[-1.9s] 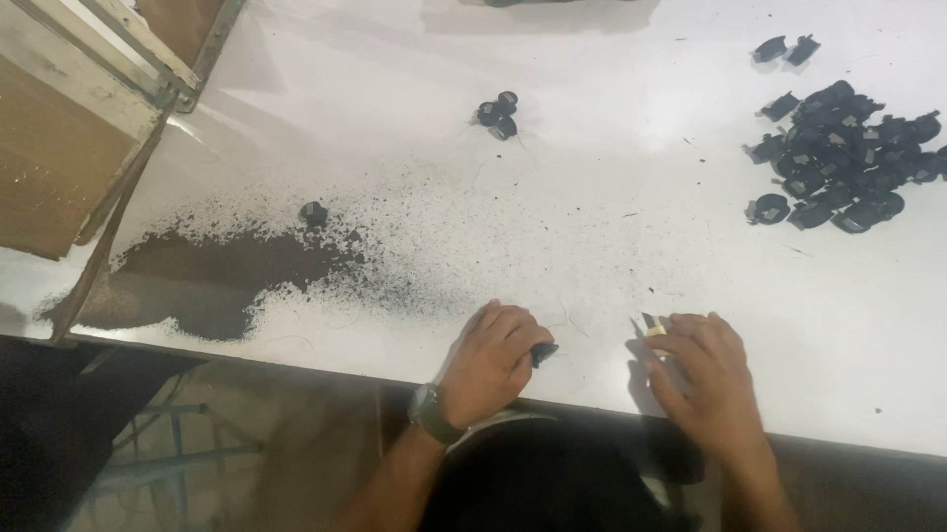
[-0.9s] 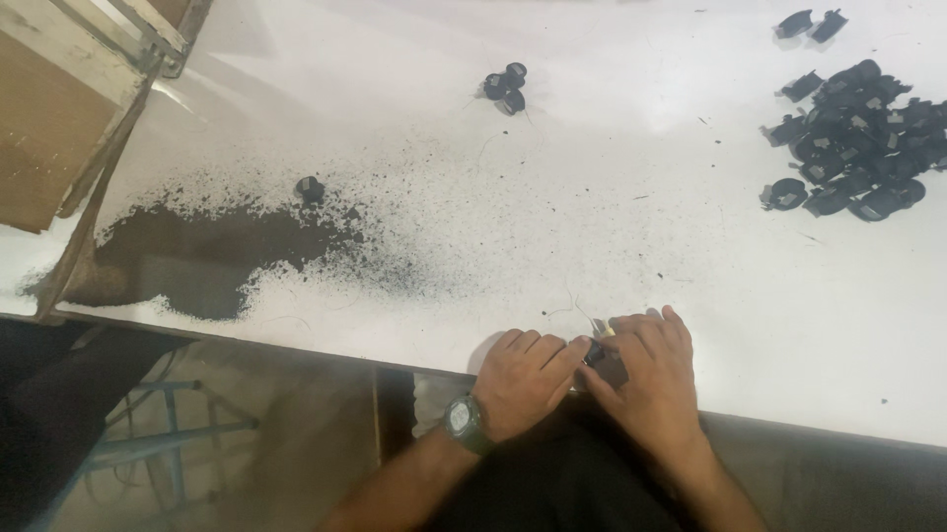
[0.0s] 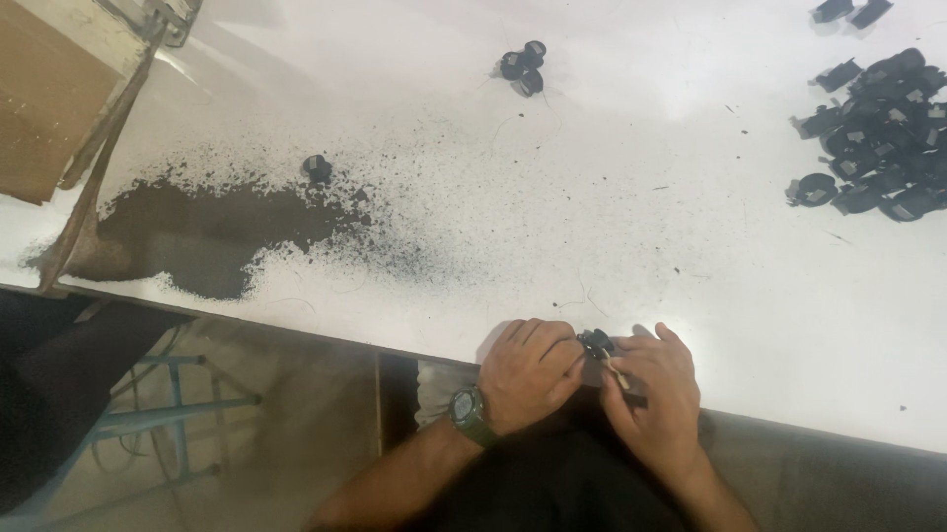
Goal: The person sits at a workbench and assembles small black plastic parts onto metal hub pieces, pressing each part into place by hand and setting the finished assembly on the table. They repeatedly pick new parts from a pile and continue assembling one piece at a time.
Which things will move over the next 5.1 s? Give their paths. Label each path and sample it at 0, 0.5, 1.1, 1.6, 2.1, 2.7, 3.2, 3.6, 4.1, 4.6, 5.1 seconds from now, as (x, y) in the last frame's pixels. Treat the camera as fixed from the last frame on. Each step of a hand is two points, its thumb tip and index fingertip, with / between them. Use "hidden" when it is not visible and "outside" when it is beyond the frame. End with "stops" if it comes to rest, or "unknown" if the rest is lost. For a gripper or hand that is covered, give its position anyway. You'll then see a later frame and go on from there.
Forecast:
small blade with yellow taped grip: (616, 372) (612, 383) (611, 383) (605, 379) (605, 379) (605, 385) (606, 385) (604, 382) (606, 381) (649, 321) (619, 333)
round black plastic bobbin: (595, 343) (593, 348) (594, 350) (592, 343) (594, 344) (591, 343) (590, 347) (590, 346) (591, 348) (599, 347) (605, 360)
left hand: (582, 360)/(575, 348) (578, 361)/(577, 354) (577, 359)/(574, 355) (576, 357)/(574, 351) (584, 360)/(580, 352) (573, 350)/(567, 354) (573, 355)/(569, 353) (575, 358)/(570, 352) (571, 362)/(570, 358) (578, 354)/(580, 319) (589, 368)/(589, 357)
right hand: (608, 374)/(618, 361) (604, 380)/(615, 369) (604, 381)/(614, 368) (599, 373)/(606, 360) (596, 373)/(604, 360) (600, 378)/(607, 377) (601, 377)/(607, 374) (600, 375)/(605, 370) (601, 380)/(603, 369) (627, 367)/(639, 340) (609, 380)/(614, 344)

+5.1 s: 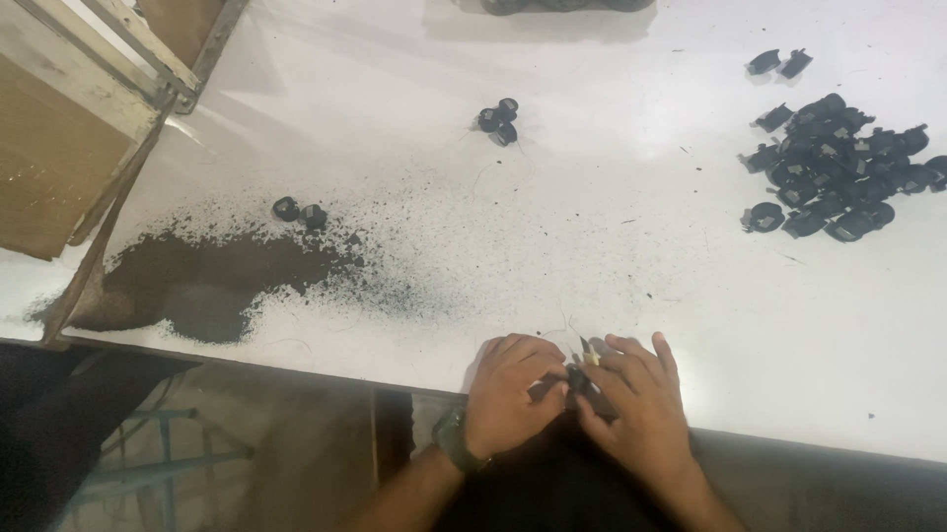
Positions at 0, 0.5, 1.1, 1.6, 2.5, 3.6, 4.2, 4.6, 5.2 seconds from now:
left hand: (561, 385)/(561, 375) (558, 382)/(556, 376) (554, 385)/(551, 377) (560, 390)/(559, 385) (555, 384)/(564, 362) (559, 380)/(556, 371) (546, 375)/(542, 369) stops

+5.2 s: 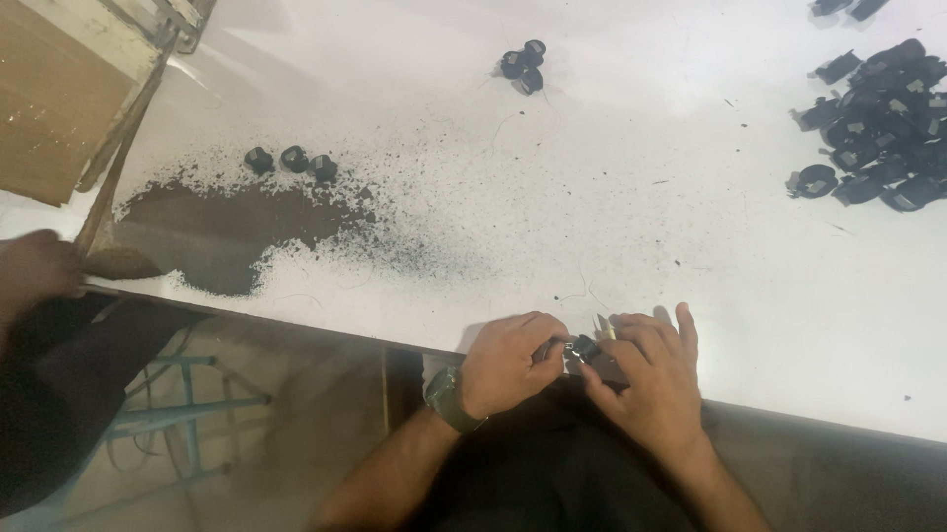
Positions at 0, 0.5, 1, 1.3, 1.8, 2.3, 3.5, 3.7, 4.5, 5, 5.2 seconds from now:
small blade with yellow taped grip: (605, 327) (604, 326) (603, 328) (630, 344) (600, 372) (600, 371) (653, 297) (778, 269) (486, 370) (628, 300) (657, 306)
round black plastic bobbin: (583, 349) (584, 349) (581, 350) (588, 346) (585, 342) (585, 340) (636, 322) (743, 232) hidden hidden hidden
round black plastic bobbin: (324, 168) (324, 168) (324, 168) (324, 168) (324, 168) (324, 168) (324, 168) (324, 168) (324, 168) (505, 219) (585, 242)
round black plastic bobbin: (259, 160) (259, 160) (259, 160) (259, 160) (259, 160) (259, 160) (259, 160) (259, 160) (261, 149) (390, 191) (441, 208)
left hand: (561, 344)/(561, 336) (564, 346)/(566, 338) (559, 347)/(559, 337) (566, 343)/(564, 336) (567, 340)/(562, 340) (567, 340)/(564, 341) (559, 347)/(565, 337) (561, 346)/(566, 337) (277, 101)/(250, 76) (521, 239)/(506, 193) (605, 306)/(600, 251)
right hand: (588, 368)/(604, 344) (588, 367)/(604, 345) (586, 370)/(600, 344) (619, 363)/(626, 354) (594, 369)/(603, 355) (595, 367)/(603, 353) (634, 343)/(642, 312) (723, 300)/(759, 272) (498, 431)/(481, 377) (639, 323)/(631, 309) (670, 328)/(659, 319)

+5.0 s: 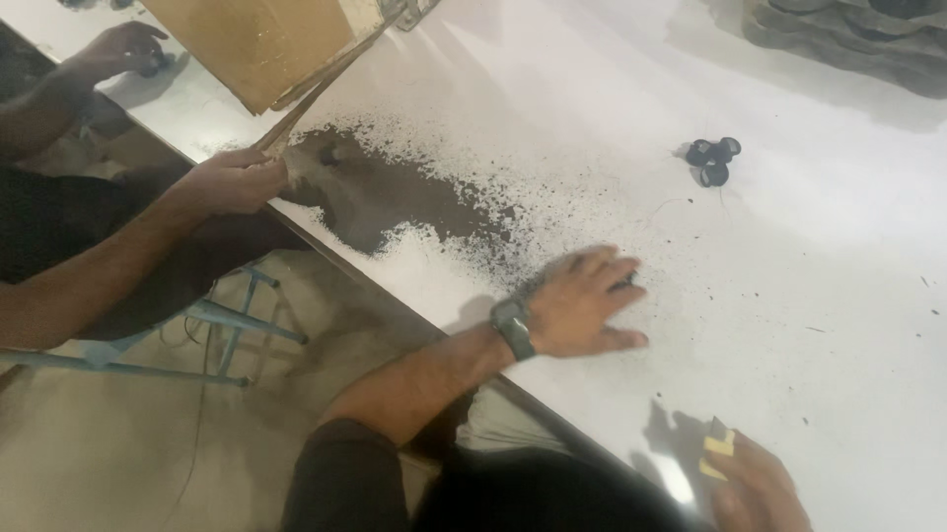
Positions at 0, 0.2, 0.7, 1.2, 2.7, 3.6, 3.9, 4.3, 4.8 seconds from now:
small blade with yellow taped grip: (718, 449) (755, 476) (785, 497) (762, 506) (723, 451) (692, 495) (693, 501) stops
round black plastic bobbin: (632, 315) (703, 373) (731, 444) stops
round black plastic bobbin: (530, 238) (572, 274) (683, 370) stops
round black plastic bobbin: (456, 224) (456, 224) (456, 224) (642, 447) (697, 463) (700, 456) stops
left hand: (640, 341)/(638, 287) (706, 454)/(716, 390) (642, 429)/(644, 374) (639, 464)/(659, 431) (618, 457)/(616, 435) (669, 467)/(672, 455) (675, 477)/(676, 465) (671, 465)/(669, 452) (668, 462)/(670, 451)
right hand: (722, 480)/(716, 459) (763, 508)/(751, 490) (770, 524)/(778, 513) (749, 529)/(755, 518) (678, 482)/(716, 470) (682, 493)/(701, 485) (685, 493)/(704, 487) (684, 492)/(703, 488) (677, 498)/(694, 494)

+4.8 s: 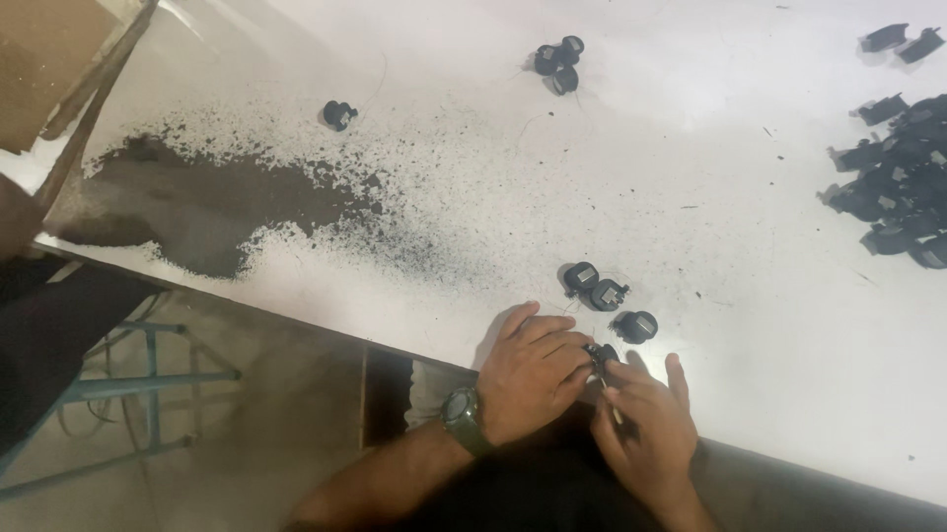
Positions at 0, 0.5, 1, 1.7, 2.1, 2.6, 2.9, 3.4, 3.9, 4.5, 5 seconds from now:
small blade with yellow taped grip: (610, 399) (609, 393) (638, 339) (626, 348) (631, 353) (623, 404) (621, 410) (638, 419) (721, 346) (679, 315) (681, 321)
round black plastic bobbin: (636, 327) (636, 327) (636, 327) (636, 327) (636, 327) (636, 327) (636, 327) (636, 327) (636, 327) (648, 325) (647, 343)
round black plastic bobbin: (602, 358) (601, 358) (600, 354) (606, 366) (606, 370) (613, 380) (613, 378) (618, 386) hidden hidden hidden
left hand: (585, 372)/(584, 361) (582, 371)/(581, 359) (586, 375)/(587, 324) (592, 384)/(601, 369) (582, 371)/(582, 362) (592, 385)/(586, 378) (588, 390)/(579, 382) (590, 397)/(584, 392) (596, 355)/(624, 330) (609, 345)/(646, 318) (615, 365)/(644, 341)
right hand: (603, 399)/(613, 392) (604, 393)/(611, 384) (606, 380)/(626, 349) (601, 389)/(622, 359) (605, 392)/(625, 361) (613, 401)/(632, 399) (610, 397)/(624, 393) (625, 408)/(635, 402) (737, 350)/(732, 335) (679, 365)/(668, 323) (663, 369)/(670, 331)

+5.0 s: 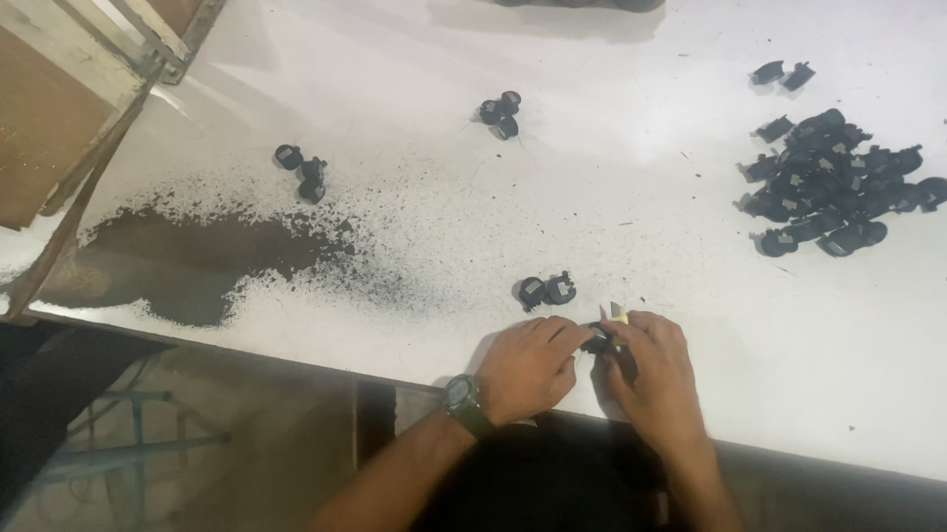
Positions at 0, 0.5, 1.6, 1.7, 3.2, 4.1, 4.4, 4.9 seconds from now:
small blade with yellow taped grip: (617, 313) (605, 325) (599, 332) (599, 332) (589, 380) (586, 392) stops
round black plastic bobbin: (595, 338) (585, 344) (582, 355) stops
left hand: (565, 359)/(587, 334) (572, 356)/(572, 342) (573, 380)/(581, 372) (558, 386)/(563, 376) (562, 370)/(560, 366) (554, 362)/(554, 354) (554, 362)/(552, 357) (553, 368)/(553, 366)
right hand: (608, 359)/(608, 323) (595, 370)/(600, 337) (587, 380)/(597, 344) (586, 378)/(597, 344) (583, 381)/(589, 364) (580, 389)/(583, 377) stops

